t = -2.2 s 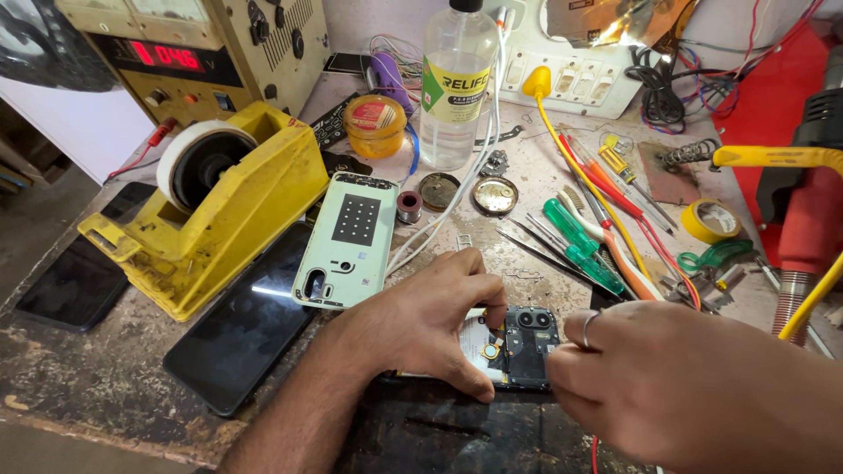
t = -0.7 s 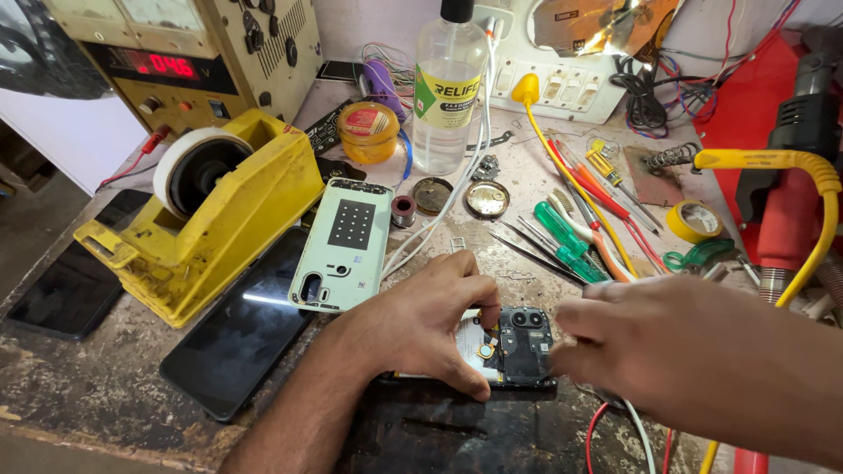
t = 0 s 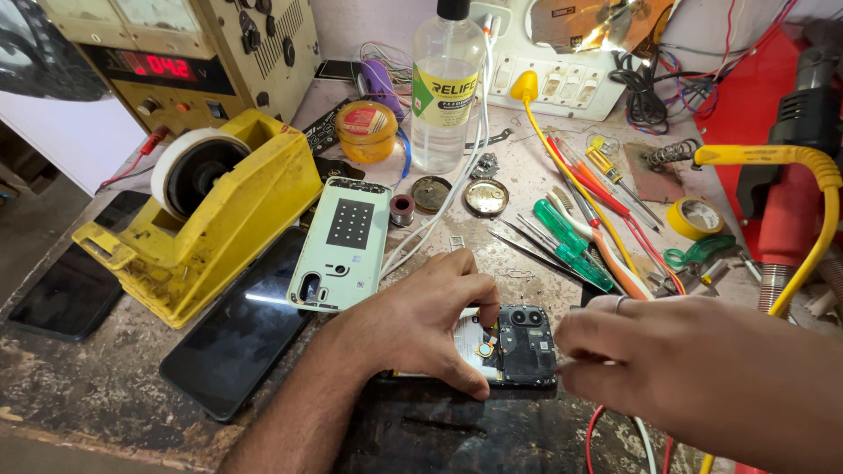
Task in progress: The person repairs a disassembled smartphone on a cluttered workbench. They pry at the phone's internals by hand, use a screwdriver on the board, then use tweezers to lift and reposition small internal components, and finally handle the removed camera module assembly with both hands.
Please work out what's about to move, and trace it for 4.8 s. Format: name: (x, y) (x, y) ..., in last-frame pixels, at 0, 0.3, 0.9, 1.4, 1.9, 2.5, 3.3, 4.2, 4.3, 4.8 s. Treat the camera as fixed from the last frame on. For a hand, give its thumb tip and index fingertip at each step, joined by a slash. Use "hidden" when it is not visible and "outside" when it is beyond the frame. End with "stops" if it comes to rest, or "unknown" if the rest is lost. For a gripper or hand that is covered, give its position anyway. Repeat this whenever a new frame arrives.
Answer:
right hand: (620, 425)/(574, 390) (642, 386)/(593, 363) (632, 393)/(597, 370) (627, 393)/(599, 368) (646, 398)/(597, 369) (600, 416)/(615, 369) (596, 405)/(606, 355) (623, 397)/(607, 356) (627, 416)/(566, 364) (614, 411)/(575, 341)

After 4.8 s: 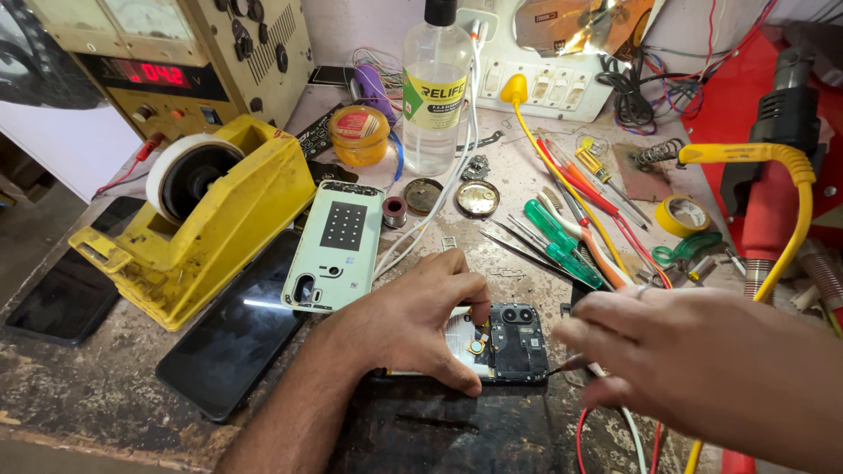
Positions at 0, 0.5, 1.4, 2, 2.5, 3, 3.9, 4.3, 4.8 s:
opened smartphone with exposed battery: (464, 345) (464, 347) (463, 345) (461, 344) (461, 344) (460, 344) (461, 341) (458, 335) (441, 246)
slim silver and orange precision screwdriver: (580, 362) (583, 339) (578, 335) (568, 333) (559, 331) (560, 333) (561, 336) (567, 329) (568, 238)
left hand: (471, 395)/(475, 325) (471, 396)/(476, 328) (468, 395)/(473, 328) (469, 396)/(475, 327) (467, 395)/(473, 324) (469, 395)/(473, 324) (468, 391)/(479, 285) (455, 382)/(454, 297) (438, 256)/(474, 207)
right hand: (606, 407)/(567, 338) (623, 356)/(587, 337) (610, 367)/(618, 335) (584, 358)/(579, 341) (582, 356)/(583, 335) (587, 362)/(615, 328) (584, 364)/(559, 335) (578, 351)/(587, 322) (581, 264)/(569, 231)

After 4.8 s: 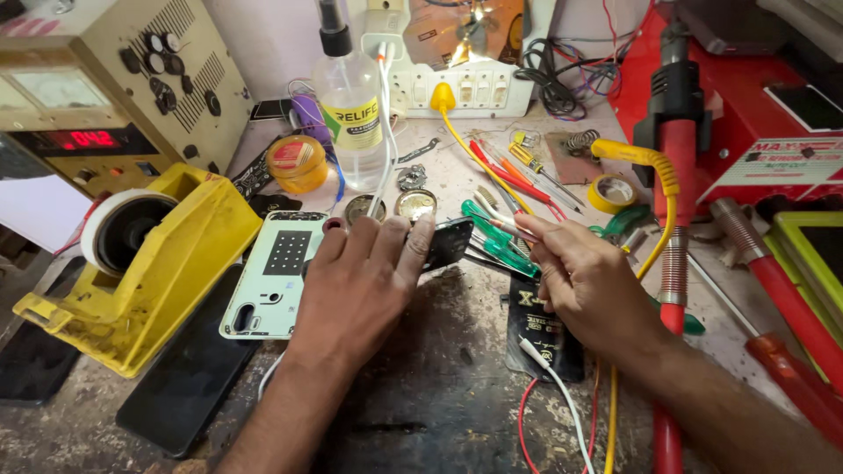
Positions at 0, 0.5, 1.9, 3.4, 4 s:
opened smartphone with exposed battery: (395, 257) (406, 267) (389, 258) (439, 347) (430, 352)
slim silver and orange precision screwdriver: (516, 230) (515, 241) (505, 228) (470, 322) (497, 268)
black plastic motherboard and camera cover: hidden hidden (401, 200) hidden (474, 304)
left hand: (395, 266)/(419, 215) (407, 282)/(420, 250) (399, 256)/(389, 222) (457, 351)/(443, 315) (445, 352)/(441, 315)
right hand: (531, 253)/(517, 223) (526, 258)/(510, 230) (497, 248)/(509, 227) (492, 287)/(488, 278) (504, 267)/(509, 250)

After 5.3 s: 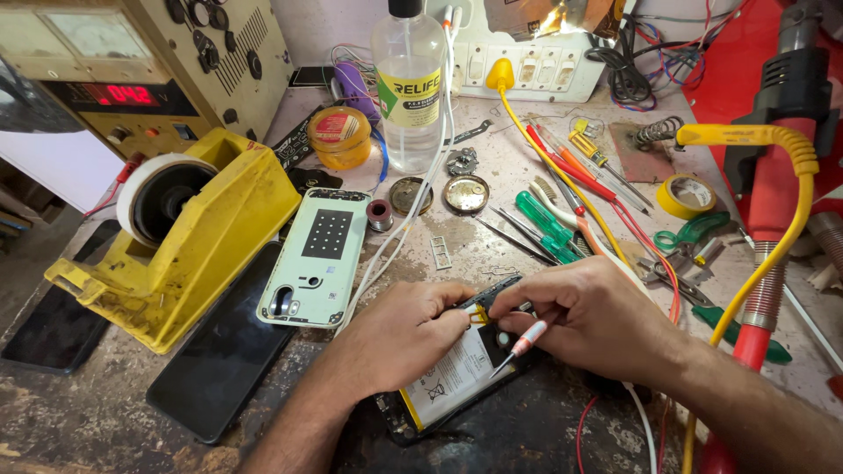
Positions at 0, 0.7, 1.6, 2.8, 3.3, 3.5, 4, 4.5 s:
opened smartphone with exposed battery: (454, 361) (457, 363) (464, 360) (459, 363) (478, 369) (473, 363) (459, 364) (450, 375)
slim silver and orange precision screwdriver: (527, 341) (532, 343) (534, 269) (520, 268) (519, 271) (588, 219) (632, 176) (633, 179)
black plastic motherboard and camera cover: (507, 300) (508, 314) (520, 323) (515, 311) (517, 298) (544, 270) (561, 273) (560, 272)
left hand: (461, 318)/(479, 303) (476, 321)/(481, 299) (474, 320)/(480, 300) (474, 324)/(478, 304) (484, 342)/(489, 322) (475, 330)/(489, 317) (459, 333)/(475, 319) (461, 347)/(475, 334)
right hand: (515, 329)/(499, 307) (512, 305)/(508, 292) (542, 277)/(546, 253) (493, 333)/(533, 276) (520, 325)/(536, 277) (572, 263)/(584, 236) (584, 236)/(613, 220) (584, 247)/(614, 220)

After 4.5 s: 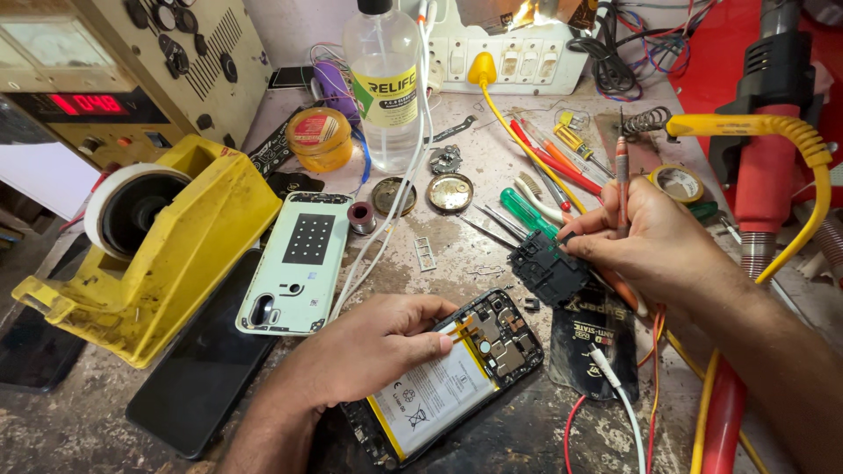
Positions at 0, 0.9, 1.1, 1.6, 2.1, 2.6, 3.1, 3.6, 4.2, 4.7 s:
slim silver and orange precision screwdriver: (622, 171) (580, 200) (588, 223) (566, 243) (558, 278) (568, 320) (580, 340) (572, 337) (560, 346) (550, 348)
left hand: (452, 347)/(467, 334) (451, 350)/(469, 338) (458, 351)/(476, 343) (451, 350)/(468, 340) (442, 353)/(467, 339) (445, 351)/(468, 338) (458, 364)/(464, 343) (456, 360)/(468, 341) (457, 359)/(474, 339) (448, 362)/(463, 339)
right hand: (575, 241)/(604, 213) (555, 268)/(580, 255) (566, 293)/(574, 278) (559, 260)/(590, 305) (545, 294)/(543, 290) (582, 340)/(552, 318) (579, 360)/(547, 347) (576, 358)/(535, 340) (604, 396)/(545, 342) (564, 372)/(543, 347)

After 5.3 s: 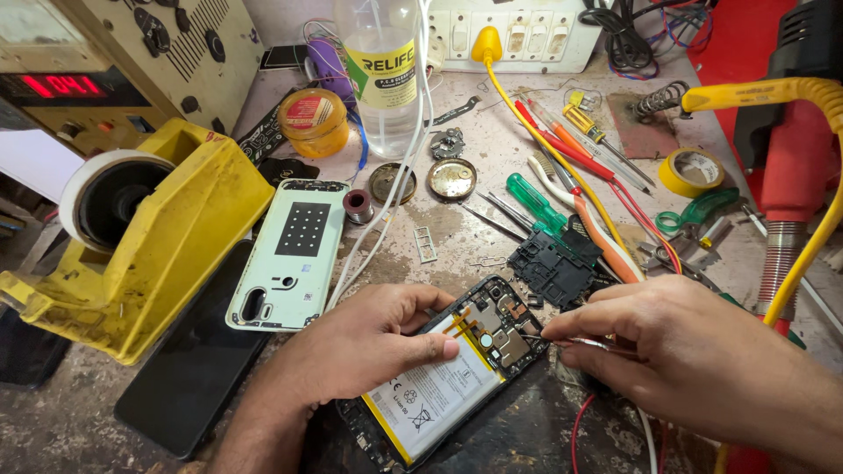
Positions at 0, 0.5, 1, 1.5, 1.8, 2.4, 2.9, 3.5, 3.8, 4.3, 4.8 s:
opened smartphone with exposed battery: (443, 373) (442, 372) (437, 376) (445, 380) (449, 378) (442, 398) stops
slim silver and orange precision screwdriver: (587, 344) (582, 318) (630, 185) (588, 149) stops
long black tweezers: (499, 219) (499, 219) (499, 219) (504, 218) (549, 211) (620, 293) (654, 273) (641, 270) (641, 298) (631, 262) (620, 257)
left hand: (452, 352)/(467, 327) (452, 351)/(468, 329) (452, 353)/(464, 333) (460, 359)/(475, 335) (463, 360)/(475, 335) (452, 382)/(469, 356) (460, 381)/(477, 354) (458, 382)/(477, 352) (460, 383)/(479, 349) (460, 388)/(479, 348) (451, 380)/(466, 346)
right hand: (572, 362)/(556, 342) (568, 338)/(522, 295) (619, 224)/(633, 197) (503, 236)/(511, 218) (538, 176)/(542, 167) (632, 290)/(596, 222) (602, 280)/(567, 270) (566, 320)/(569, 281) (560, 331)/(562, 302) (560, 315)/(562, 277) (592, 293)/(584, 270)

